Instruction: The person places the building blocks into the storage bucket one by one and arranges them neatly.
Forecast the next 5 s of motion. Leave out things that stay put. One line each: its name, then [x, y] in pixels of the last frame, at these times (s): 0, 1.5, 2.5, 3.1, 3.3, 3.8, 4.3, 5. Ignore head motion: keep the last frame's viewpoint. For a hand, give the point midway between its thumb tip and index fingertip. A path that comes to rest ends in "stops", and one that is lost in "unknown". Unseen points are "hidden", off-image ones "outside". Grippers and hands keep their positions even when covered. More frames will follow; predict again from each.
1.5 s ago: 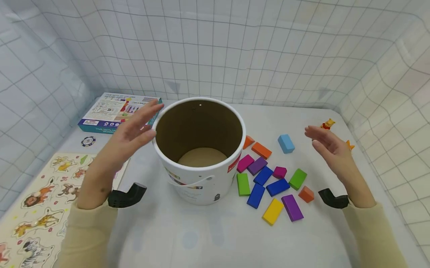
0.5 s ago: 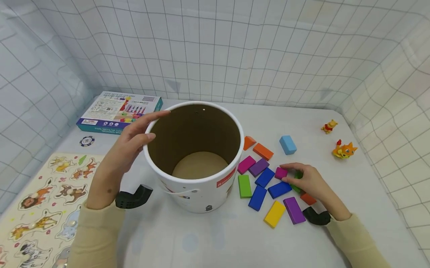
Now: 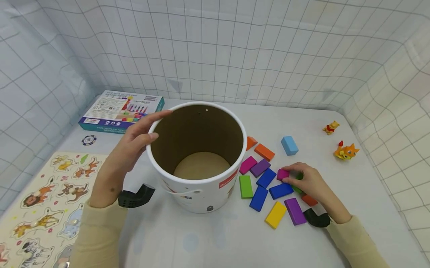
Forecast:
small magenta block: [283, 175] [208, 125] hidden hidden hidden hidden hidden hidden
green rectangular block: [300, 182] [300, 182] [300, 182] [302, 182] [301, 181] [309, 161] [298, 135] [207, 121]
left hand: [158, 123] [159, 122] [160, 121] [160, 120] [159, 120] [160, 119] [160, 116] [157, 113]
right hand: [275, 174] [205, 127] [288, 136] [297, 178] [297, 178] [305, 165] [295, 139] [209, 124]

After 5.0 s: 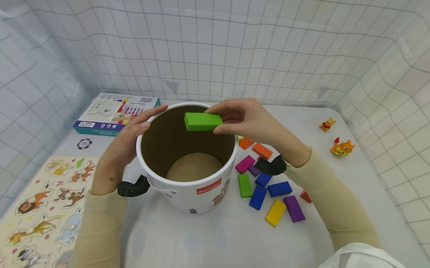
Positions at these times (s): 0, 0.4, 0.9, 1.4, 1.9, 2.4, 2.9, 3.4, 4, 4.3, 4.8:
green rectangular block: [203, 121] [192, 140] hidden hidden hidden hidden hidden hidden hidden hidden hidden
light blue block: [287, 143] [287, 143] [287, 143] [287, 143] [286, 141] [288, 132] [214, 127] [191, 155] [209, 163] stops
left hand: [152, 115] [152, 116] [152, 117] [151, 116] [151, 120] [155, 126] stops
right hand: [205, 125] [187, 136] [238, 115] [284, 134] [281, 141] [284, 130] [213, 127] [181, 150] [251, 115] [249, 130] [234, 142]

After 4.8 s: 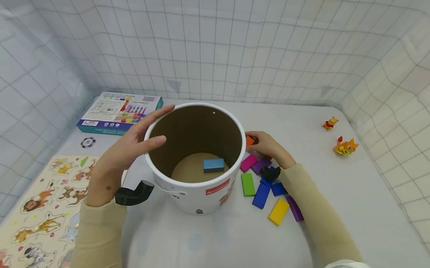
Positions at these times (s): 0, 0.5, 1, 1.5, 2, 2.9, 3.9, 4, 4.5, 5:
short orange block: [249, 141] [251, 142] [258, 118] [218, 149] [210, 171] stops
yellow cylinder block: hidden hidden hidden hidden hidden [245, 135] [228, 119] [220, 121] [214, 177] hidden
right hand: [236, 141] [243, 140] [250, 116] [218, 124] [245, 130] [235, 134] [233, 114] [225, 116] [228, 117] [272, 139]

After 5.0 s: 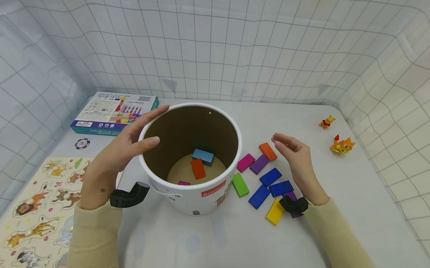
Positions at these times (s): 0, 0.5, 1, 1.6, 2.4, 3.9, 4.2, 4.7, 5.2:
long orange block: [268, 152] [268, 151] [270, 147] [242, 115] [199, 179] stops
dark blue rectangular block: [270, 176] [270, 176] [270, 176] [270, 176] [270, 176] [266, 173] [274, 156] [214, 118] [190, 135]
right hand: [269, 138] [264, 149] [267, 146] [243, 116] [200, 114] [260, 173] [268, 157] [215, 120] [182, 127]

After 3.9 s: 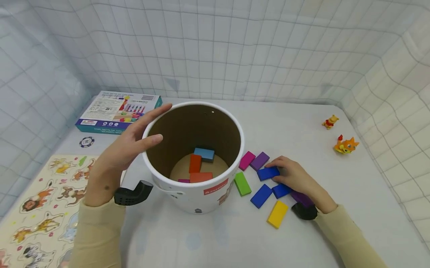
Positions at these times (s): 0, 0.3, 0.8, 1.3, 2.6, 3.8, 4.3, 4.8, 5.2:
dark blue rectangular block: [268, 173] [276, 155] [217, 117] [192, 134] [188, 181] stops
purple rectangular block: [259, 161] [259, 161] [259, 161] [259, 161] [260, 161] [232, 118] [193, 135] [180, 167] [180, 167]
right hand: [262, 172] [270, 157] [217, 118] [185, 126] [254, 154] [235, 116] [190, 131] [221, 124] [281, 166]

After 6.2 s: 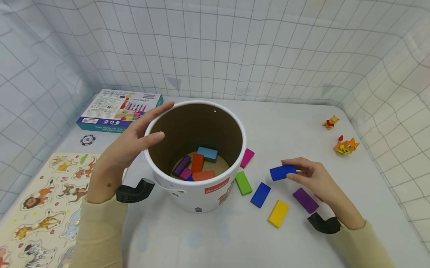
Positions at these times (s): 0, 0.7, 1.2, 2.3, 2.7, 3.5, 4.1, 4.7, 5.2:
dark blue rectangular block: [283, 172] [215, 123] [192, 176] stops
dark blue rectangular block: [261, 194] [261, 194] [261, 194] [259, 195] [264, 185] [206, 124] [203, 178] stops
yellow rectangular block: [279, 214] [279, 214] [279, 214] [279, 214] [279, 214] [279, 214] [279, 214] [279, 214] [272, 199]
right hand: [278, 167] [212, 117] [205, 118] [255, 189] [262, 178] [204, 111] [245, 121] [274, 206] [268, 198]

